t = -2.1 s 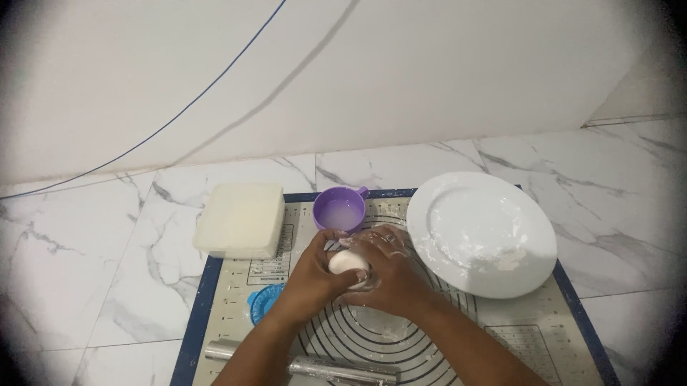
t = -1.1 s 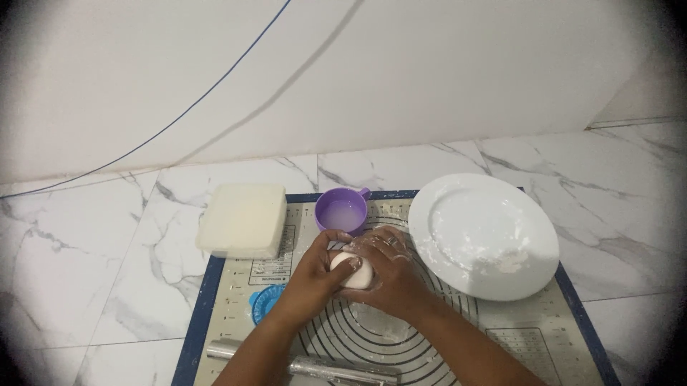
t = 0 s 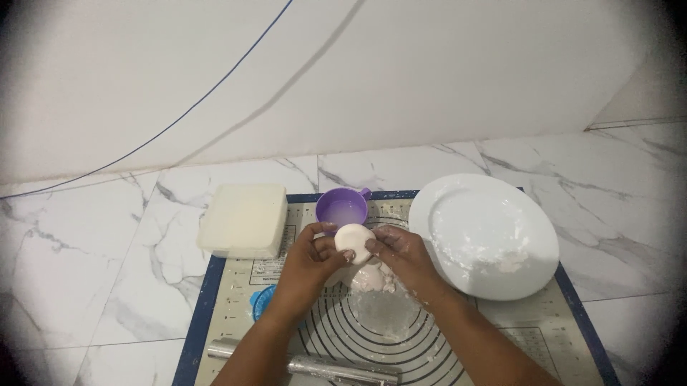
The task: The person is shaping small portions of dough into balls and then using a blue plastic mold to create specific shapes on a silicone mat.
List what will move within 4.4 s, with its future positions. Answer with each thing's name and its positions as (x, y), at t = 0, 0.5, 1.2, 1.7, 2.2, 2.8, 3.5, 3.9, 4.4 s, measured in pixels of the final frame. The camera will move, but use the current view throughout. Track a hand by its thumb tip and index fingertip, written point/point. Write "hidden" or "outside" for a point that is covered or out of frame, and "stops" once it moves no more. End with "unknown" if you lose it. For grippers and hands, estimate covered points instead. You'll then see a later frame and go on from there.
left hand: (350, 257)/(335, 228) (348, 253)/(342, 232) (350, 254)/(348, 235) (349, 265)/(339, 222) (355, 267)/(350, 238) (356, 268)/(351, 238) (354, 267)/(350, 242) (356, 268)/(352, 238) (351, 267)/(347, 226)

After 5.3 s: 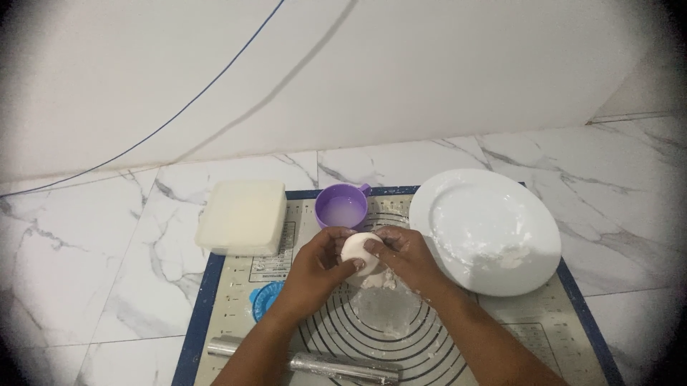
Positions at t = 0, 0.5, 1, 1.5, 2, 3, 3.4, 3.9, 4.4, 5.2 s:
round white dough disc: (361, 251) (362, 252) (359, 252) (360, 251) (363, 255) (365, 255) (365, 255) (367, 257) (377, 269) (399, 342)
left hand: (357, 268)/(354, 237) (358, 267)/(352, 237) (358, 265)/(353, 239) (358, 263)/(351, 236) (355, 267)/(351, 240) (355, 266)/(353, 246) (355, 267)/(354, 243) (354, 264)/(350, 238) (329, 231)/(326, 221) (331, 233)/(330, 218)
right hand: (370, 247)/(366, 242) (368, 242)/(366, 248) (366, 244)/(364, 248) (365, 246)/(363, 252) (370, 249)/(366, 245) (372, 242)/(365, 243) (372, 243)/(366, 241) (373, 239)/(366, 234) (376, 274)/(377, 245) (374, 291)/(368, 255)

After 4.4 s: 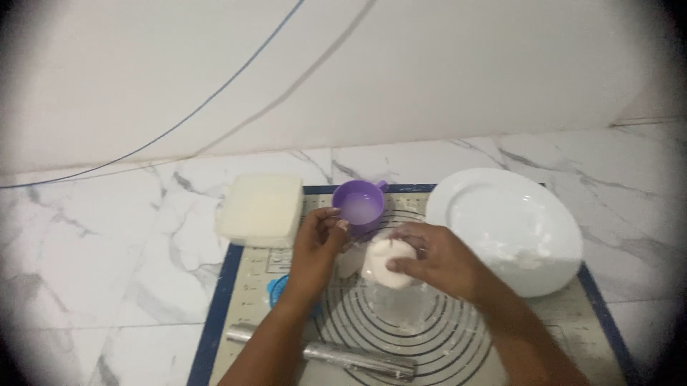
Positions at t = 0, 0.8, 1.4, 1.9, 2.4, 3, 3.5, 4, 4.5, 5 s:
round white dough disc: (391, 263) (411, 335) (414, 350) (410, 350) hidden hidden (417, 337) (413, 339) (416, 335) (408, 340)
right hand: (390, 267)/(391, 239) (387, 284)/(381, 249) (358, 297)/(356, 253) (358, 300)/(356, 252) (374, 307)/(370, 264) (373, 310)/(370, 265) (376, 270)/(388, 221) (370, 279)/(379, 238) (367, 255)/(384, 210) (363, 274)/(374, 233)

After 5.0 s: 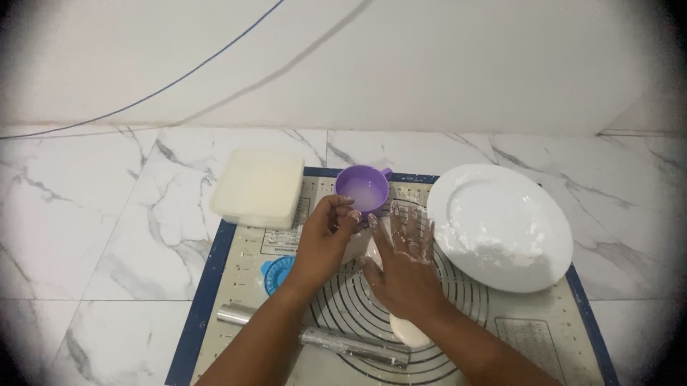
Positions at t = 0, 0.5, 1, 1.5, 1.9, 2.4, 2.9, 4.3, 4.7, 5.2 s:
right hand: (366, 263)/(379, 223) (365, 272)/(371, 230) (368, 271)/(372, 231) (373, 286)/(379, 242) (375, 274)/(377, 234) (379, 289)/(380, 246) (408, 251)/(414, 207) (430, 326)/(420, 285) (430, 306)/(409, 293) (420, 323)/(404, 298)

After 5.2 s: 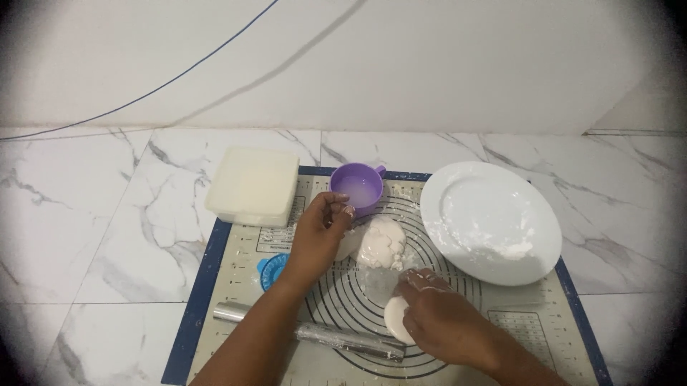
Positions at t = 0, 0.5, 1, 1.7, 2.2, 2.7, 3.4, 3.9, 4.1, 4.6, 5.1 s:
round white dough disc: (403, 320) (410, 324) (413, 325) (425, 288) (418, 249) (448, 223) (415, 236) (410, 233) (415, 230) (407, 223) (408, 229)
blue plastic dumpling mold: (274, 270) (274, 270) (274, 270) (274, 270) (314, 270) (382, 218) (403, 224) (400, 221) (400, 222) (394, 219) (395, 225)
left hand: (349, 215)/(350, 201) (349, 214)/(350, 201) (350, 214)/(352, 201) (324, 204)/(322, 199) (292, 262)/(275, 260) (342, 225)/(341, 225) (377, 257)/(390, 237) (372, 255)/(390, 234) (370, 256)/(390, 235) (368, 247)/(381, 227) (370, 250)/(380, 232)
right hand: (414, 317)/(398, 293) (407, 310)/(399, 302) (391, 313)/(408, 315) (426, 282)/(411, 269) (429, 253)/(404, 230) (450, 230)/(427, 210) (413, 249)/(413, 227) (411, 242)/(419, 221) (416, 235)/(430, 200) (400, 234)/(408, 194) (394, 242)/(403, 202)

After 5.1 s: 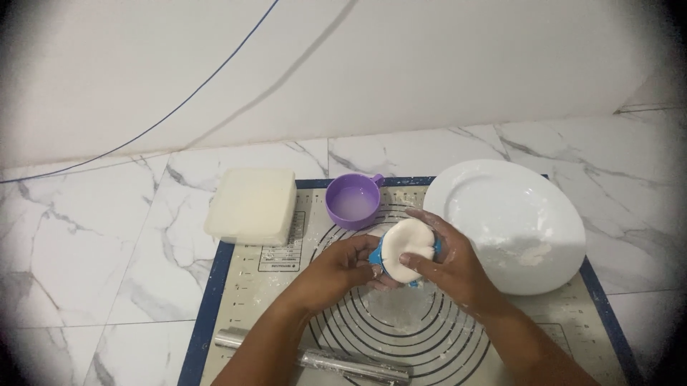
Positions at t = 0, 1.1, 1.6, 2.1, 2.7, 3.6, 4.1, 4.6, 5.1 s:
round white dough disc: (408, 250) (401, 241) (402, 244) (398, 240) (399, 238) (392, 233) (390, 232) (391, 231) (398, 232)
blue plastic dumpling mold: (384, 253) (378, 237) (380, 237) (378, 234) (379, 232) (377, 229) (375, 228) (376, 229) (408, 241)
left hand: (375, 270)/(387, 247) (372, 256)/(379, 235) (371, 254)/(373, 239) (368, 252)/(371, 241) (368, 258)/(370, 245) (369, 256)/(368, 243) (368, 259)/(363, 245) (371, 261)/(368, 242) (389, 275)/(378, 232)
right hand: (399, 261)/(409, 214) (412, 244)/(409, 220) (407, 245)/(412, 219) (403, 249)/(413, 218) (404, 246)/(415, 217) (399, 266)/(417, 219) (396, 273)/(407, 227) (395, 274)/(407, 229) (428, 249)/(402, 226)

